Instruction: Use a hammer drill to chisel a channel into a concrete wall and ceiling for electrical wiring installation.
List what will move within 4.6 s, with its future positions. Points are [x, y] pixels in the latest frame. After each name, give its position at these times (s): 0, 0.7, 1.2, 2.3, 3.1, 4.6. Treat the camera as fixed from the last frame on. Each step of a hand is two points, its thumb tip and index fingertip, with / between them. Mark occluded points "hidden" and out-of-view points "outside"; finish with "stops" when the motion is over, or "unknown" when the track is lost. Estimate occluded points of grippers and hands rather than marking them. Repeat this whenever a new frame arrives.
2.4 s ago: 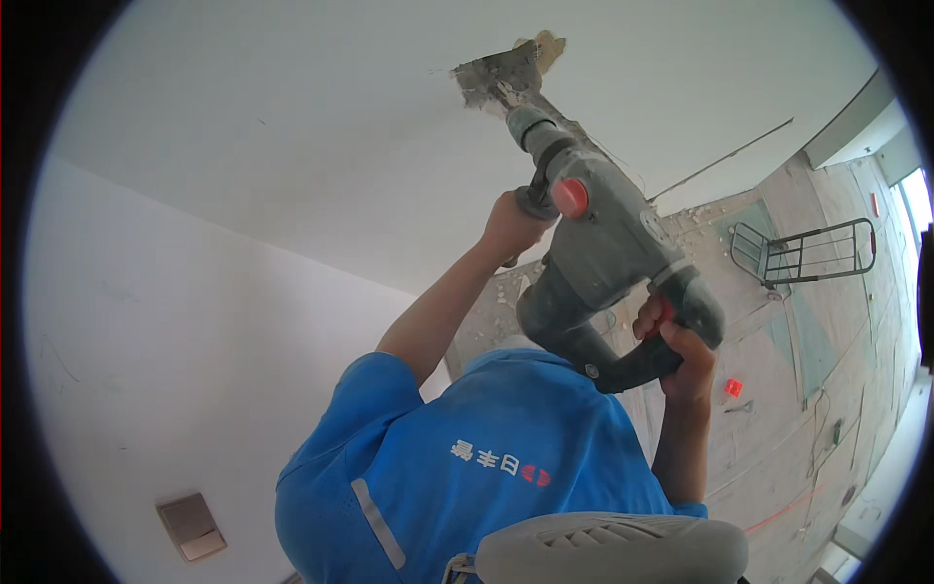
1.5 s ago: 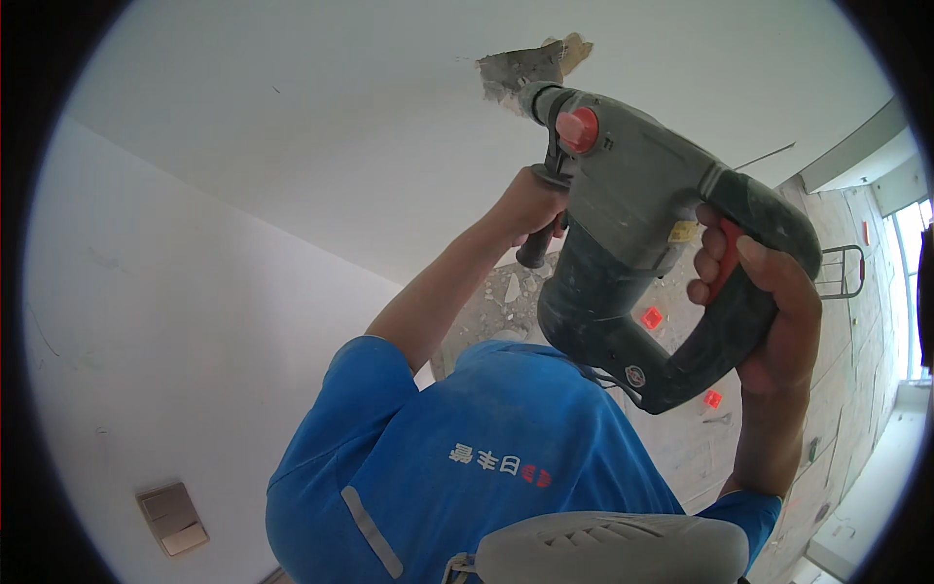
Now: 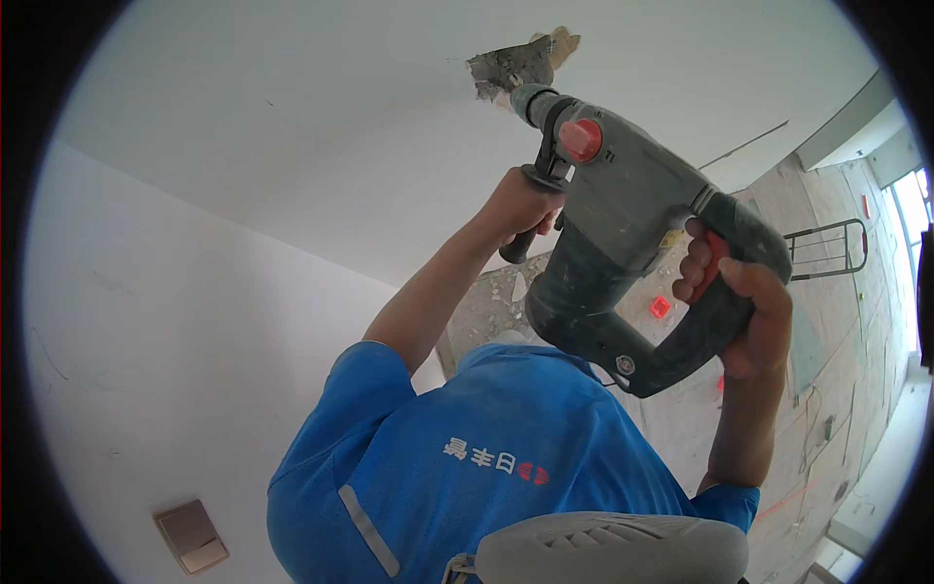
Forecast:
gray and green hammer drill: [620, 204] [576, 225] [608, 241] [624, 227] [619, 229] [582, 227]
left hand: [564, 197]/[554, 208] [534, 194]/[522, 188] [569, 221]/[562, 219] [576, 208]/[573, 213] [569, 206]/[567, 212] [531, 203]/[516, 202]
right hand: [732, 268]/[699, 224] [621, 312]/[614, 282] [669, 358]/[657, 338] [695, 339]/[683, 304] [690, 344]/[678, 317] [643, 311]/[628, 278]

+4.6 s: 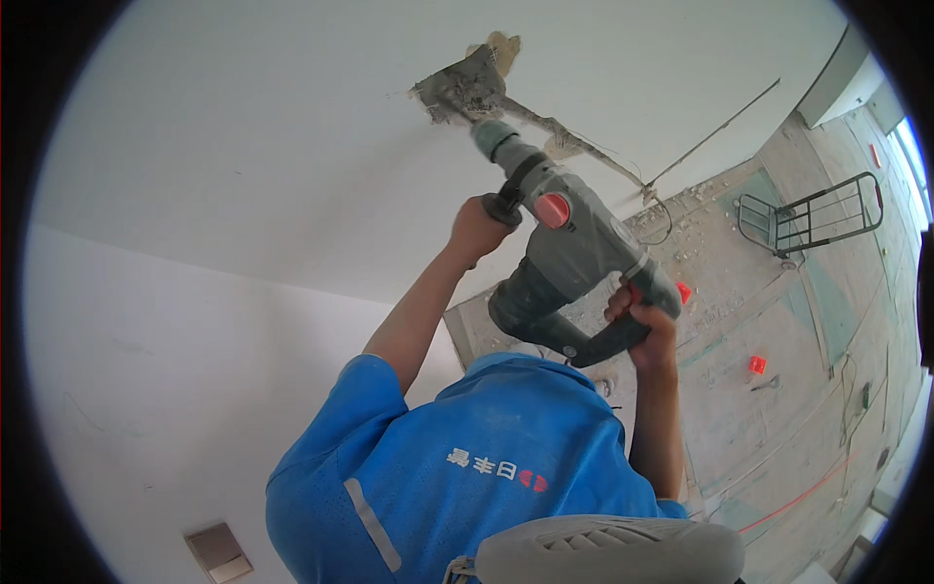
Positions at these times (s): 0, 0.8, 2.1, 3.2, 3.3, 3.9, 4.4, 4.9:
gray and green hammer drill: [574, 237] [592, 268] [620, 200] [613, 207] [606, 214] [578, 246] [558, 242] [566, 236]
left hand: [522, 218]/[509, 218] [534, 234]/[522, 225] [642, 131]/[627, 131] [571, 162]/[582, 152] [566, 168]/[579, 159] [568, 178]/[584, 180] [581, 176]/[580, 189] [560, 166]/[574, 177]
right hand: [642, 317]/[626, 284] [639, 350]/[633, 325] [662, 348]/[671, 268] [653, 318]/[671, 266] [644, 329]/[662, 280] [593, 375]/[606, 319] [564, 372]/[583, 315] [575, 369]/[602, 314]

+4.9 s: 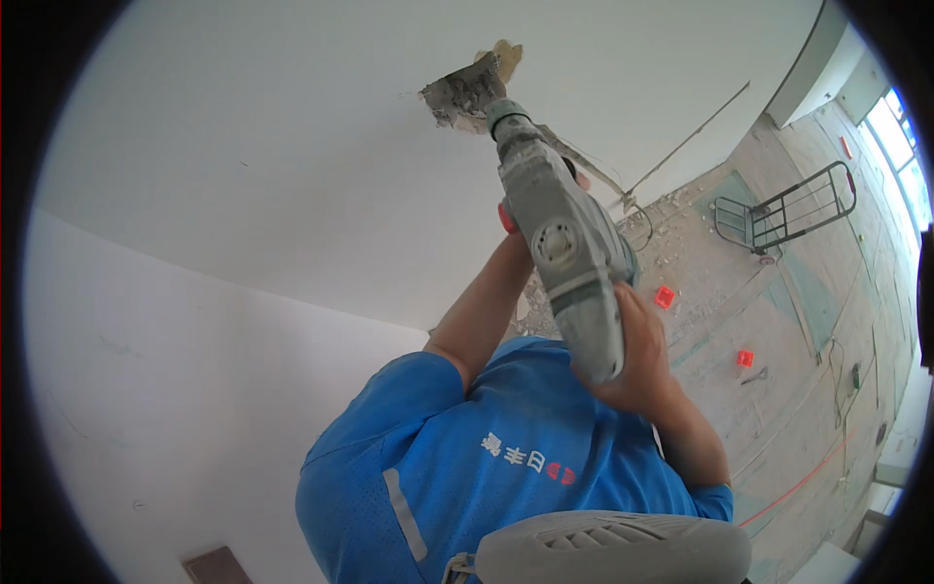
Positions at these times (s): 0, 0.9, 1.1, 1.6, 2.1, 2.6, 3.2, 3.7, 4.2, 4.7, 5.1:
gray and green hammer drill: [562, 231] [591, 228] [578, 227] [574, 246] [576, 271] [569, 267] [577, 300] [553, 314] [562, 344] [557, 332] [578, 314]
red plastic electrical box: [664, 296] [664, 296] [664, 296] [664, 296] [664, 296] [664, 296] [664, 296] [664, 296] [664, 296] [651, 297] [676, 353]
left hand: [550, 170]/[563, 180] [532, 213]/[519, 210] [521, 219]/[510, 216] [533, 225]/[522, 216] [530, 240]/[521, 234] [521, 238]/[510, 232] [572, 303]/[562, 304] [542, 316]/[533, 318] [545, 349]/[542, 351] [549, 339]/[545, 338] [563, 321]/[560, 323]
right hand: [583, 353]/[605, 293] [659, 295]/[643, 260] [656, 294]/[639, 263] [633, 331]/[622, 312] [628, 338]/[621, 312] [617, 332]/[609, 306] [628, 371]/[625, 364] [655, 400]/[654, 396] [654, 340]/[651, 335] [651, 315]/[652, 309] [676, 366]/[675, 368]

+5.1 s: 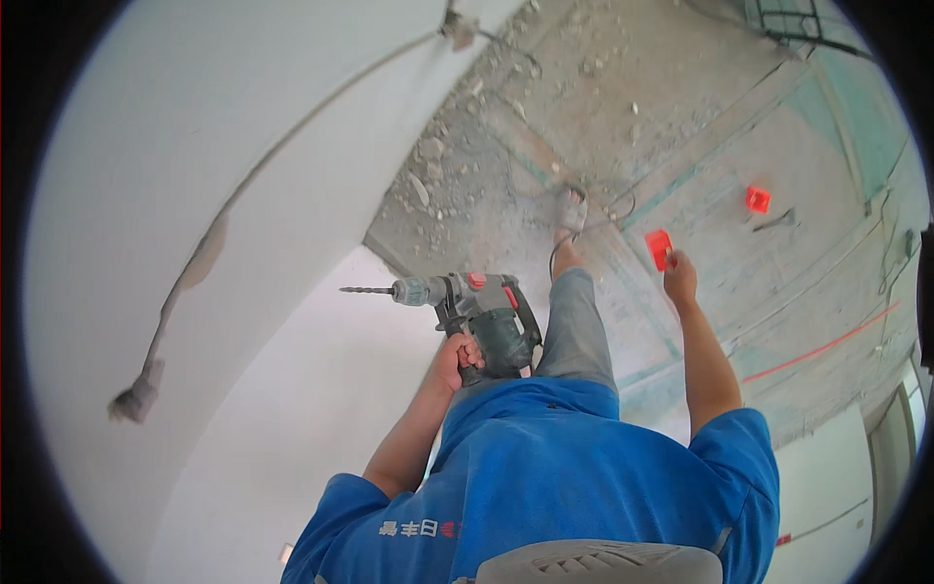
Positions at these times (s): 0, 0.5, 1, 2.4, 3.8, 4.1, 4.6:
gray and green hammer drill: [485, 304] [444, 324] [423, 356] [390, 330] [393, 343] [394, 332] [396, 326]
red plastic electrical box: [660, 248] [610, 259] [261, 529] [150, 498] [150, 485] stops
left hand: [466, 337]/[462, 349] [464, 337]/[466, 345] [409, 354]/[413, 363] [374, 337]/[374, 330] [397, 354]/[388, 348] [387, 345]/[388, 341] [388, 340]/[390, 337]
right hand: [666, 256]/[667, 256] [638, 253]/[629, 229] [282, 505]/[288, 495] [154, 465]/[145, 467] [159, 439]/[143, 451] [158, 431]/[142, 441] [155, 431]/[137, 447]

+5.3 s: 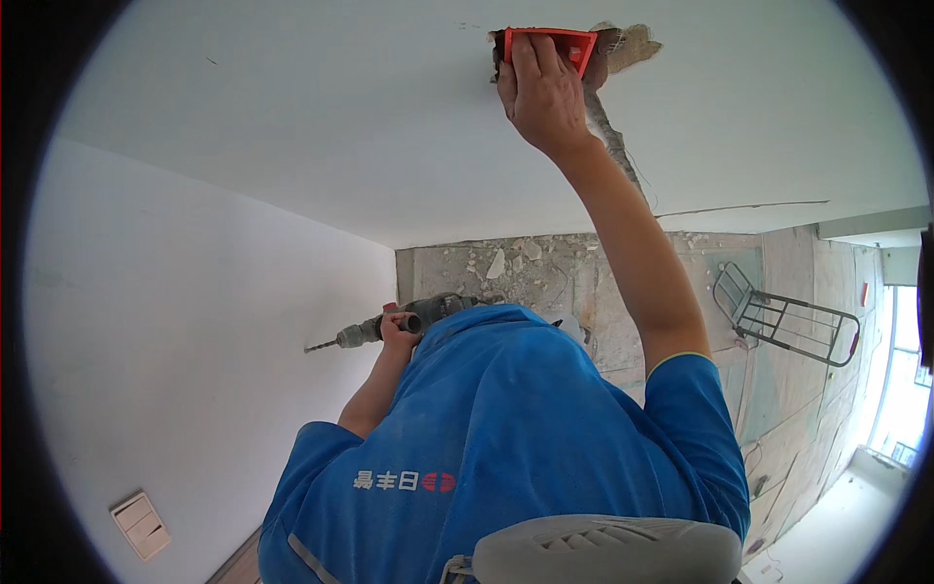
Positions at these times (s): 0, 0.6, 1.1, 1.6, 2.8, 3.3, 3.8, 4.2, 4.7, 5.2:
gray and green hammer drill: [423, 312] [420, 311] [418, 309] [424, 315] [679, 373] [593, 322] [579, 287] [566, 263] stops
left hand: [408, 315]/[404, 309] [403, 317]/[397, 312] [396, 318]/[392, 312] [393, 314]/[391, 318] [642, 335]/[638, 339] [582, 295]/[585, 285] [595, 247]/[591, 261] [591, 228]/[588, 246] [590, 228]/[584, 249] [576, 225]/[575, 246]
right hand: [506, 63]/[516, 33] [496, 71]/[514, 37] [491, 76]/[509, 37] [588, 321]/[601, 305] [700, 444]/[702, 415] [600, 399]/[622, 377] [545, 344]/[586, 325] [511, 306]/[551, 290] [530, 307]/[567, 303] [546, 322]/[581, 319]

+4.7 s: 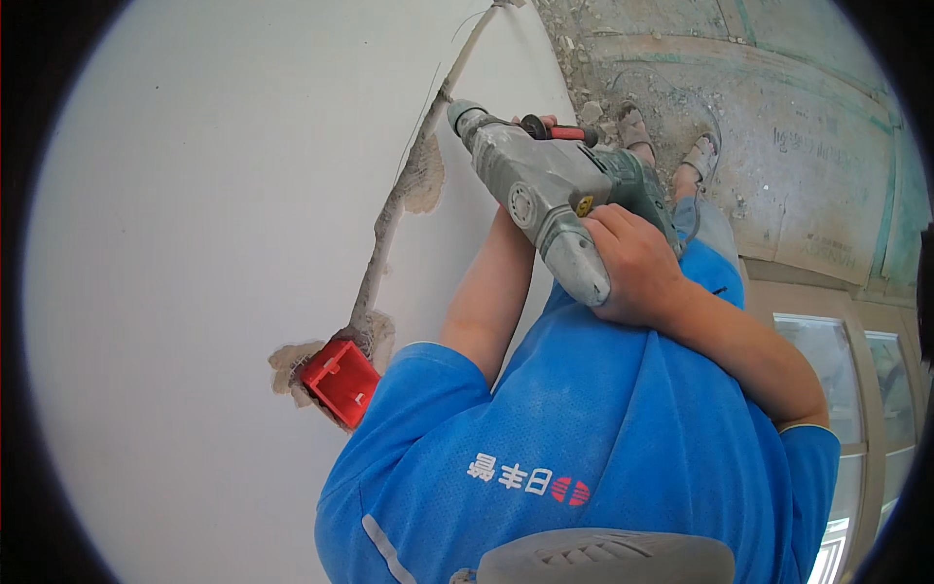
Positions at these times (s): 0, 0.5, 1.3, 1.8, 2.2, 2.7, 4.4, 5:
gray and green hammer drill: [552, 178] [564, 166] [564, 145] [568, 152] [574, 155] [570, 154] [575, 130] [577, 118]
left hand: [510, 124]/[540, 124] [515, 130]/[545, 118] [521, 105]/[548, 103] [512, 103]/[547, 96] [513, 106]/[550, 95] [520, 106]/[543, 99] [512, 95]/[543, 82] [523, 93]/[551, 83]
right hand: [590, 274]/[583, 232] [615, 244]/[611, 197] [607, 223]/[599, 185] [612, 229]/[600, 190] [618, 237]/[605, 196] [609, 228]/[600, 190] [616, 190]/[613, 157] [622, 173]/[620, 134]

